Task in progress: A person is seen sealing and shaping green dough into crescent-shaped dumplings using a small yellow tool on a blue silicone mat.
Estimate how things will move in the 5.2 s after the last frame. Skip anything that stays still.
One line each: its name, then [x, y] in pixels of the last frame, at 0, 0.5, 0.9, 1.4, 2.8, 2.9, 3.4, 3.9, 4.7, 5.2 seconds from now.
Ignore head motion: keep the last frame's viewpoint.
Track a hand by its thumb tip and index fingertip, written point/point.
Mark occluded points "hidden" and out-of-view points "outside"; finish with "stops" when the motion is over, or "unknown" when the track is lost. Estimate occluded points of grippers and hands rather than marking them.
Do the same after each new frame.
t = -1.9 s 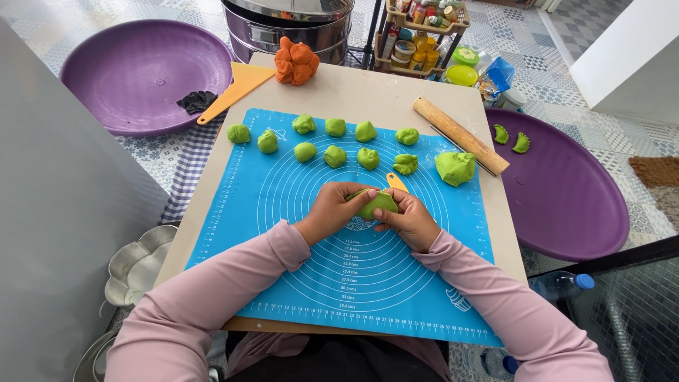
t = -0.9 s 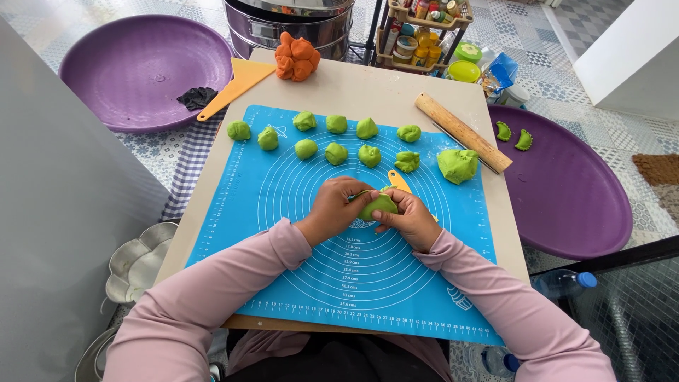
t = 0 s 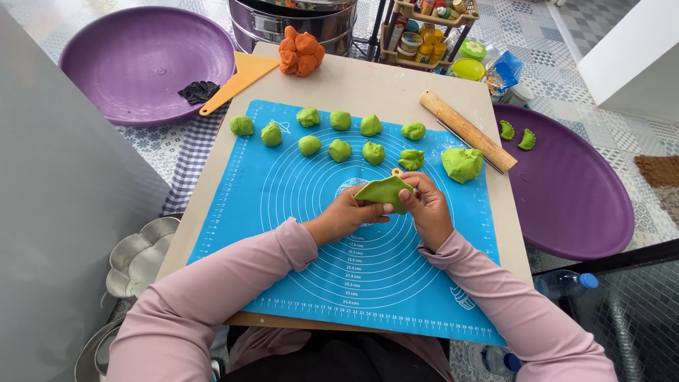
folded green dough dumpling: [386, 192] [389, 200] [388, 206] [390, 210] [392, 214] [393, 214] [391, 212] stops
left hand: [392, 210]/[397, 195] [395, 217]/[398, 204] [395, 223]/[397, 213] [398, 227]/[400, 216] [397, 230]/[401, 218] [398, 231]/[402, 219] [397, 229]/[400, 219] [398, 229]/[399, 219] [397, 225]/[399, 217] [396, 226]/[397, 214]
right hand: [401, 188]/[396, 192] [403, 188]/[403, 194] [399, 194]/[388, 191] [406, 196]/[389, 180] [398, 198]/[397, 196] [398, 199]/[399, 201] [397, 199]/[393, 189] [403, 199]/[394, 184] [397, 199]/[400, 197] [402, 196]/[395, 188]

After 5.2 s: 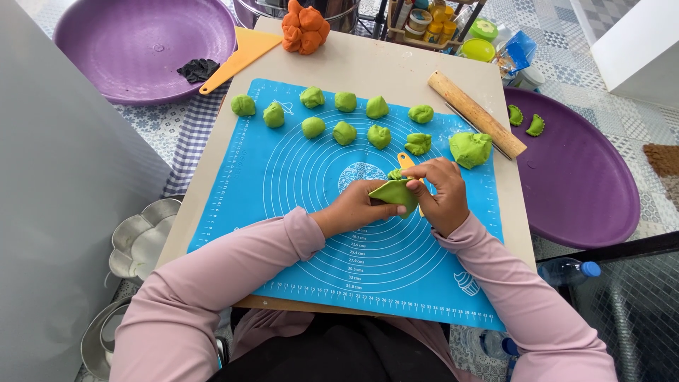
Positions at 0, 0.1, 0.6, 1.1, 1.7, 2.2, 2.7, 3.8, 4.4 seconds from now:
left hand: [401, 212]/[403, 200] [401, 211]/[405, 196] [402, 203]/[406, 181] [404, 209]/[409, 184] [402, 204]/[408, 186] [400, 200]/[406, 183] [395, 194]/[396, 181] [401, 207]/[406, 184] [401, 205]/[405, 185]

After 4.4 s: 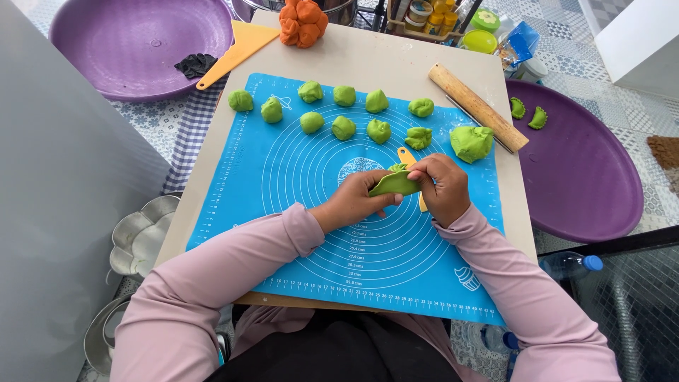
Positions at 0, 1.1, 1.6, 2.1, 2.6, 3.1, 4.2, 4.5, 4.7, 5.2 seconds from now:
folded green dough dumpling: [396, 184] [392, 176] [393, 173] [394, 180] [392, 178] [392, 176] [395, 179] [390, 170] stops
left hand: [401, 200]/[405, 180] [399, 190]/[400, 172] [398, 189]/[400, 170] [401, 196]/[402, 177] [398, 193]/[400, 174] [398, 189]/[399, 173] [400, 194]/[402, 178] [396, 183]/[396, 169] stops
right hand: [410, 170]/[409, 171] [415, 161]/[412, 176] [425, 168]/[409, 150] [412, 166]/[409, 170] [410, 164]/[408, 171] [420, 169]/[405, 160] [426, 168]/[408, 165] [418, 166]/[396, 159] [421, 167]/[391, 160] [427, 169]/[398, 144]

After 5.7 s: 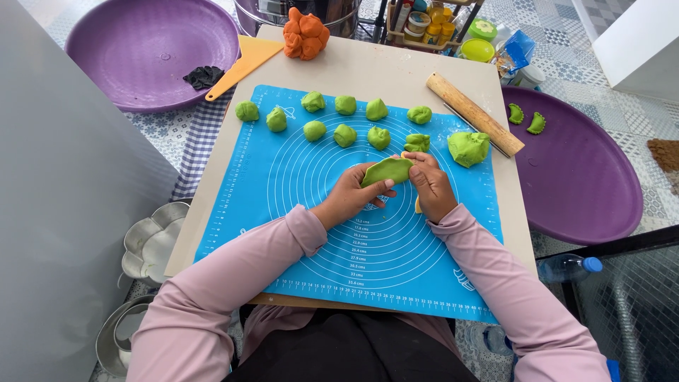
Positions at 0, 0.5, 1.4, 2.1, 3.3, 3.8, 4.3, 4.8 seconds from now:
folded green dough dumpling: [387, 172] [392, 178] [392, 180] [394, 189] [395, 188] [398, 191] [395, 186] [403, 182]
left hand: [394, 183]/[396, 171] [397, 190]/[400, 178] [397, 192]/[400, 183] [399, 203]/[404, 192] [393, 188]/[396, 180] [391, 181]/[396, 179] [399, 191]/[383, 153] [385, 177]/[390, 174]
right hand: [416, 166]/[396, 165] [420, 178]/[396, 153] [416, 175]/[393, 155] [410, 174]/[387, 167] [406, 176]/[392, 169] [393, 187]/[386, 166] [392, 187]/[388, 161] [403, 177]/[399, 160]

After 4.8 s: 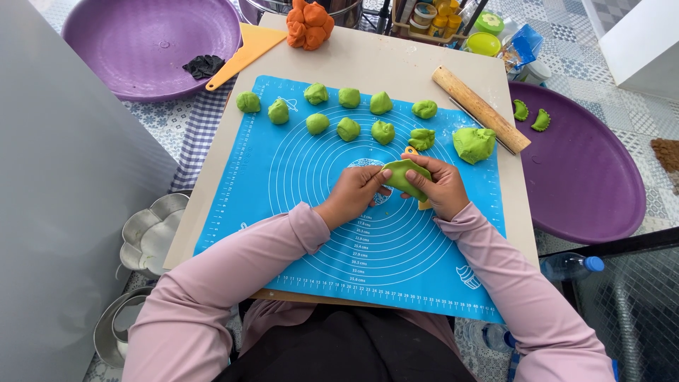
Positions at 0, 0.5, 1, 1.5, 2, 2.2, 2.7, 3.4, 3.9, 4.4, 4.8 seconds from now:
folded green dough dumpling: [406, 177] [406, 176] [406, 182] [403, 183] [404, 186] [403, 186] [408, 174] [402, 178] [404, 182] [405, 189] [406, 194]
left hand: [388, 172]/[393, 169] [397, 174]/[394, 160] [390, 173]/[388, 175] [389, 171]/[390, 170] [392, 176]/[392, 175] [390, 175]/[390, 177] [404, 194]/[399, 159] [402, 187]/[406, 179] [406, 192]/[408, 184] [408, 199]/[409, 190] [409, 203]/[412, 194]
right hand: [407, 172]/[402, 155] [409, 172]/[405, 155] [404, 177]/[399, 160] [400, 180]/[397, 158] [396, 184]/[397, 165] [395, 185]/[396, 166] [418, 167]/[421, 160] [412, 166]/[403, 159] [418, 165]/[403, 156] [411, 169]/[406, 179] [406, 172]/[397, 176]

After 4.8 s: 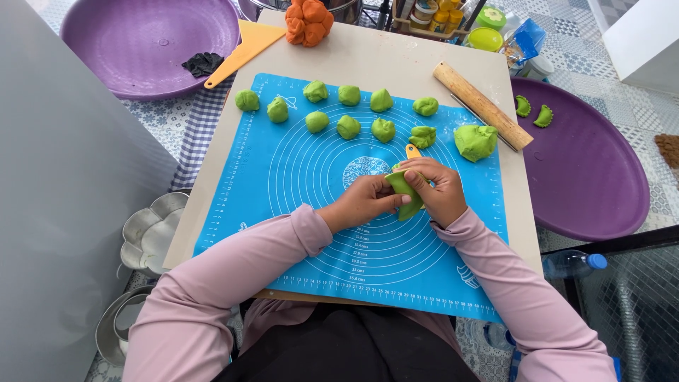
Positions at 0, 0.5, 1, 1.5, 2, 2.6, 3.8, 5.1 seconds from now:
folded green dough dumpling: [406, 192] [407, 190] [408, 195] [408, 198] [409, 201] [411, 203] [409, 209] [407, 209]
right hand: [406, 170]/[397, 174] [412, 176]/[396, 162] [410, 171]/[395, 174] [409, 173]/[391, 174] [405, 180]/[387, 158] [415, 189]/[392, 160] [404, 188]/[398, 190] [402, 194]/[399, 196]

